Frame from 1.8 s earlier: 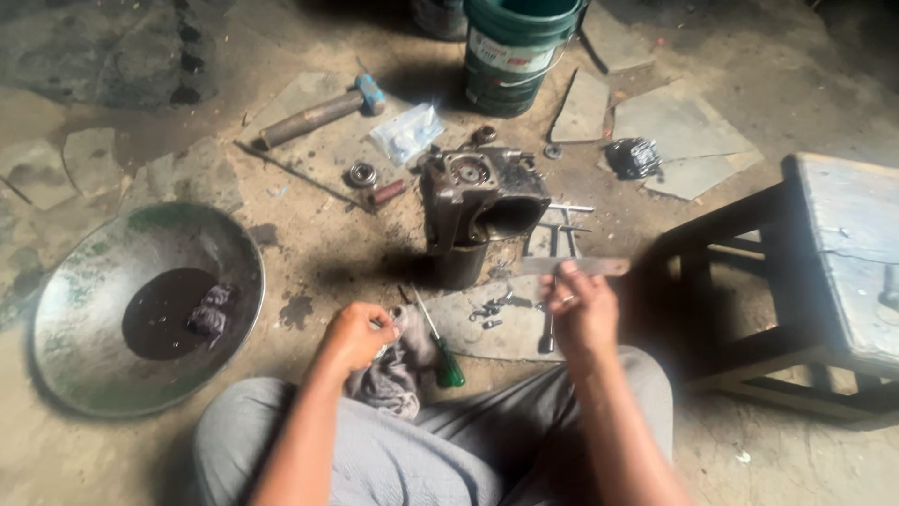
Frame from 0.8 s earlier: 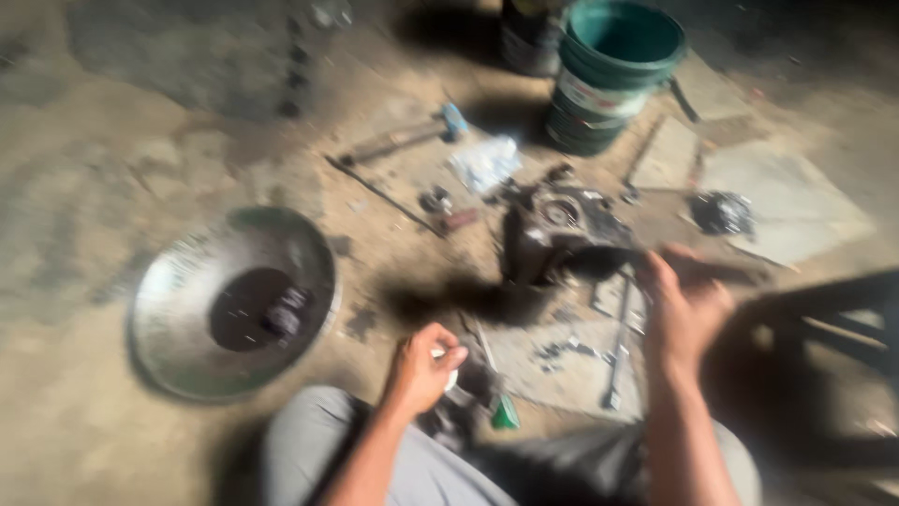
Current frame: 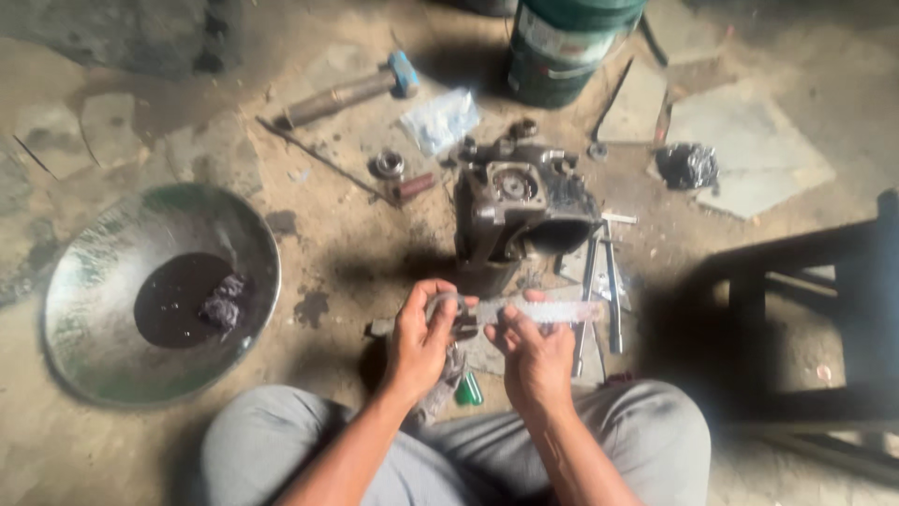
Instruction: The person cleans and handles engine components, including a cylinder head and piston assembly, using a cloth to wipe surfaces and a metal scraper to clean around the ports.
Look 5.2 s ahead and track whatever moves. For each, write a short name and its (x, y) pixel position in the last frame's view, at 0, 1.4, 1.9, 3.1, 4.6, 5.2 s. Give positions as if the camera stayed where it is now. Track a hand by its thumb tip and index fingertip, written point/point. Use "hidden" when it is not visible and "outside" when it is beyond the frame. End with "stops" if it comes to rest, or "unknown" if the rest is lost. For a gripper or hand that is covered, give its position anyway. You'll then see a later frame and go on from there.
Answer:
flat metal scraper blade: (541, 312) (546, 315) (551, 307) (525, 316) (518, 306) (534, 300)
metal bearing ring: (444, 312) (464, 329) (462, 329) (459, 330) (460, 324) (456, 302)
left hand: (454, 308)/(457, 298) (473, 334)/(477, 318) (463, 334)/(468, 325) (465, 333)/(474, 309) (457, 315)/(462, 316) (463, 315)/(466, 305)
right hand: (514, 315)/(530, 296) (503, 321)/(520, 302) (503, 316)/(519, 300) (512, 319)/(520, 302) (495, 304)/(495, 317) (524, 303)/(533, 284)

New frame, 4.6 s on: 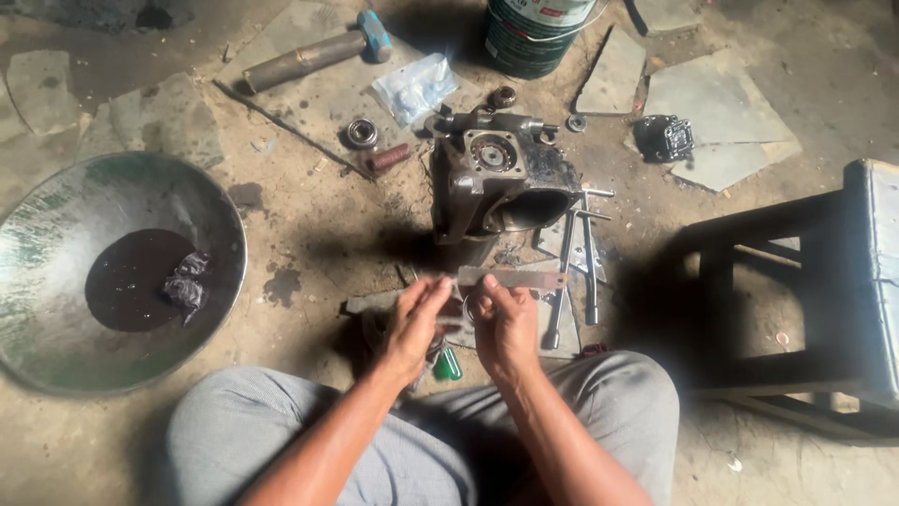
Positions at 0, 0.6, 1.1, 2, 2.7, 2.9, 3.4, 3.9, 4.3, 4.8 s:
flat metal scraper blade: (511, 280) (525, 273) (551, 257) (546, 253) (552, 250) (541, 250) (533, 251) (542, 252) (546, 250) (528, 250)
metal bearing ring: (449, 298) (447, 275) (470, 287) (478, 289) (468, 289) (467, 291) (465, 287) (461, 283) (464, 286) (459, 276)
left hand: (446, 288)/(451, 289) (454, 289)/(456, 278) (474, 314)/(473, 303) (470, 315)/(470, 293) (467, 314)/(471, 297) (460, 314)/(468, 303) (471, 315)/(463, 304) (467, 312)/(456, 298) (463, 316)/(458, 301) (454, 302)/(457, 285)
right hand: (487, 277)/(487, 291) (516, 276)/(524, 257) (514, 270)/(538, 236) (513, 271)/(527, 244) (505, 274)/(526, 242) (505, 275)/(519, 243) (500, 279)/(513, 247) (495, 282)/(510, 255) (498, 277)/(513, 252) (488, 283)/(499, 262)

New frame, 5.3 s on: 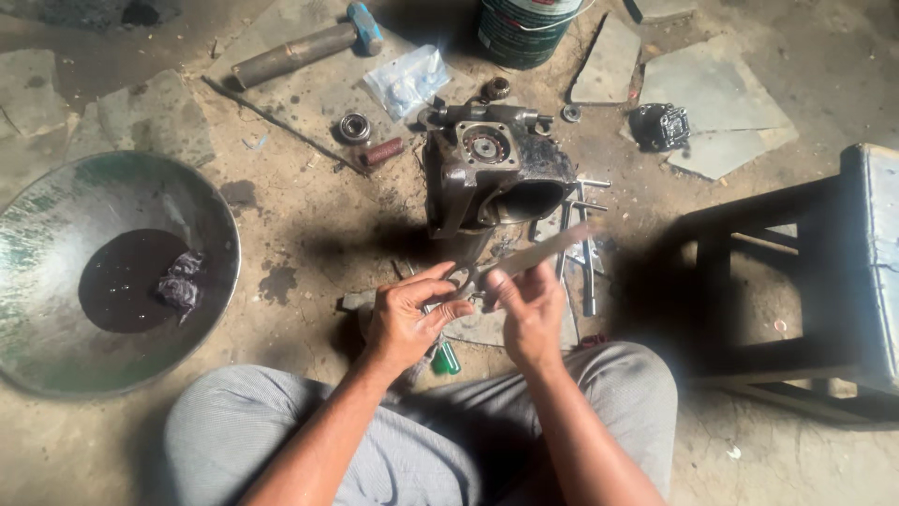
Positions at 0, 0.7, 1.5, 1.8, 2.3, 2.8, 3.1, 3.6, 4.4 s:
flat metal scraper blade: (538, 253) (541, 244) (508, 254) (499, 263) (546, 269) (546, 258) (551, 257) (616, 250) (568, 284)
metal bearing ring: (458, 284) (454, 281) (451, 281) (442, 274) (462, 281) (465, 279) (468, 283) (458, 278) (391, 269)
left hand: (467, 309)/(454, 286) (459, 311)/(459, 288) (461, 310)/(440, 256) (438, 291)/(436, 246) (441, 288)/(457, 257) (462, 302)/(464, 286) (466, 306)/(457, 298) (452, 298)/(460, 300) (369, 249)/(385, 244)
right hand: (489, 277)/(499, 264) (494, 271)/(500, 263) (481, 283)/(478, 269) (468, 302)/(464, 293) (494, 270)/(496, 268) (488, 279)/(490, 278) (488, 281)/(489, 279) (557, 250)/(563, 255) (504, 293)/(502, 289)

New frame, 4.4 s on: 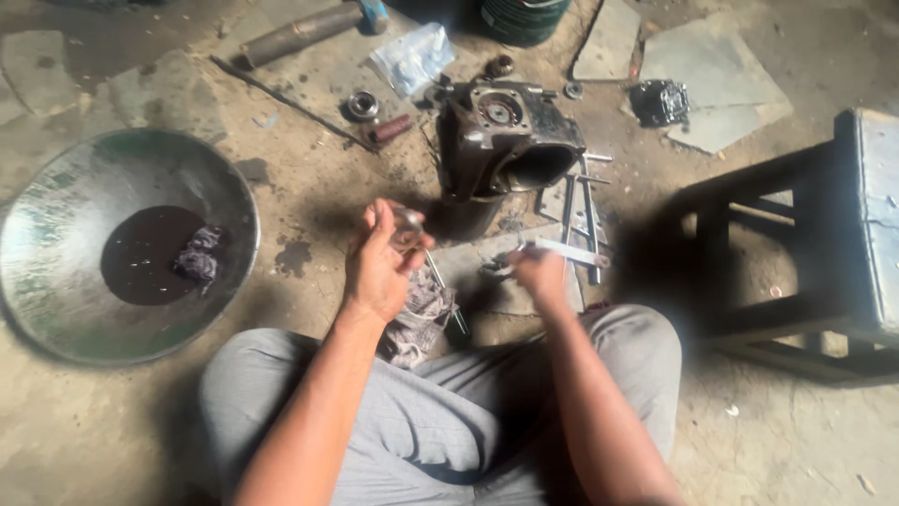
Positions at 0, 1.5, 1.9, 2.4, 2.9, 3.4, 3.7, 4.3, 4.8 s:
metal bearing ring: (406, 231) (383, 251) (352, 243) (404, 263) (547, 114) (505, 53) (505, 49) (520, 52) (532, 63)
left hand: (385, 211)/(400, 207) (375, 222)/(412, 190) (332, 206)/(384, 184) (387, 213)/(410, 212) (442, 239)/(433, 230) (430, 235)/(416, 217) (433, 240)/(417, 232) (501, 104)/(479, 72) (503, 128)/(494, 80)
right hand: (509, 262)/(507, 259) (405, 233)/(420, 244) (415, 240)/(419, 232) (432, 278)/(442, 235) (545, 154)/(539, 135) (520, 123)/(520, 107) (510, 122)/(510, 108) (594, 93)/(597, 73) (591, 178)/(594, 171)

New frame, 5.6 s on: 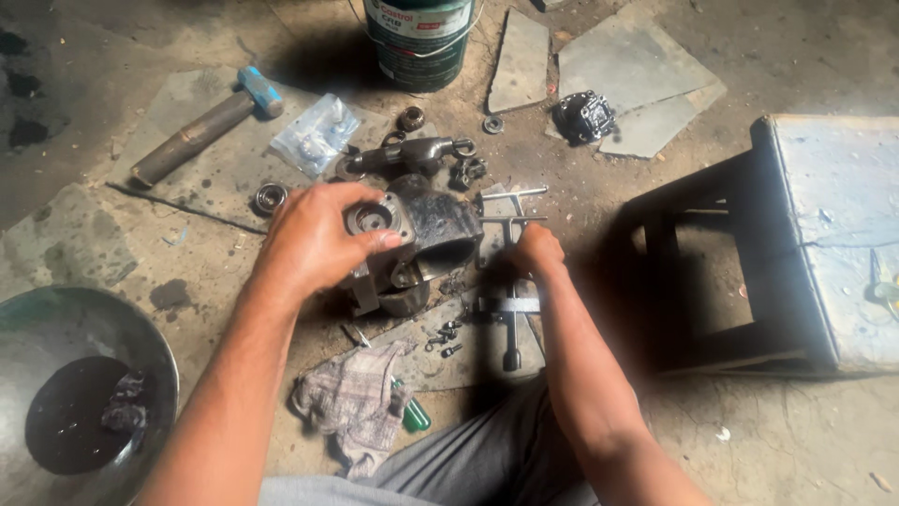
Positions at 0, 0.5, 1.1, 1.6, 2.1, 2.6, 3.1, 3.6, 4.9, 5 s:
T-handle socket wrench: (510, 288) (529, 265) (568, 236) (566, 247) (519, 248) (520, 263) (506, 282) (506, 272) (495, 267) (497, 276)
left hand: (395, 243)/(374, 195) (388, 227)/(370, 180) (381, 213)/(382, 189) (385, 213)/(387, 191) (386, 212)/(387, 189) (385, 212)/(387, 188) (356, 191)/(394, 192) (375, 201)/(394, 193) (380, 207)/(385, 191) (382, 210)/(387, 194)
right hand: (503, 251)/(525, 238) (547, 220)/(547, 225) (549, 224)/(527, 154) (544, 223)/(490, 180) (510, 189)/(462, 155) (522, 218)/(484, 171) (505, 233)/(450, 195) (500, 209)/(461, 168) (497, 210)/(449, 164) (493, 211)/(443, 173)

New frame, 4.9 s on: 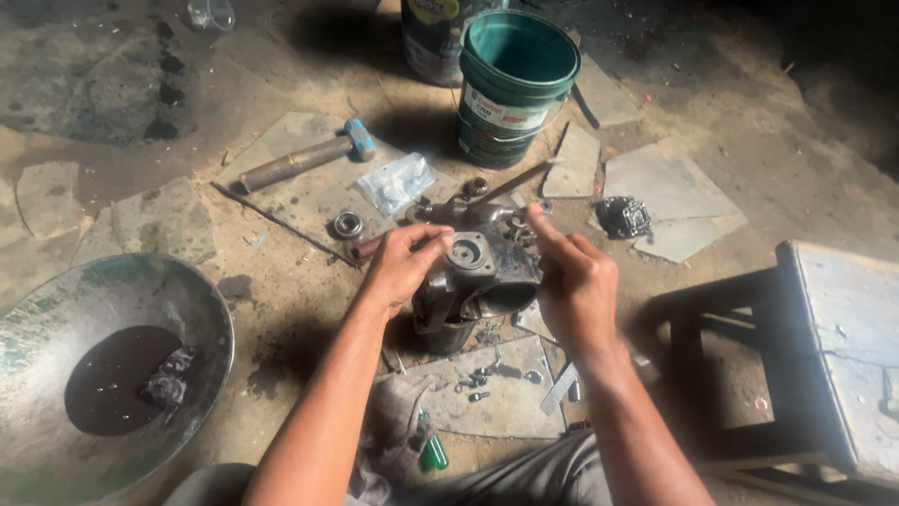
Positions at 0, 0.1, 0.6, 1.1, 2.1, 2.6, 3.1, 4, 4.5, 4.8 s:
T-handle socket wrench: (579, 278) (580, 286) (580, 276) (584, 282) (606, 284) (606, 293) (595, 285) (589, 288) (581, 276) (575, 282)
left hand: (450, 243)/(453, 232) (451, 245)/(455, 235) (450, 242)/(453, 233) (452, 243)/(453, 233) (453, 244)/(457, 236) (449, 242)/(452, 235) (450, 241)/(453, 232) (450, 243)/(452, 235) (449, 241)/(450, 233) (438, 227)/(452, 235)
right hand: (552, 260)/(527, 215) (549, 261)/(521, 221) (558, 269)/(534, 212) (560, 265)/(540, 221) (578, 254)/(561, 219) (579, 275)/(562, 238) (557, 254)/(535, 224) (570, 256)/(556, 219) (557, 263)/(535, 223) (551, 268)/(526, 227)

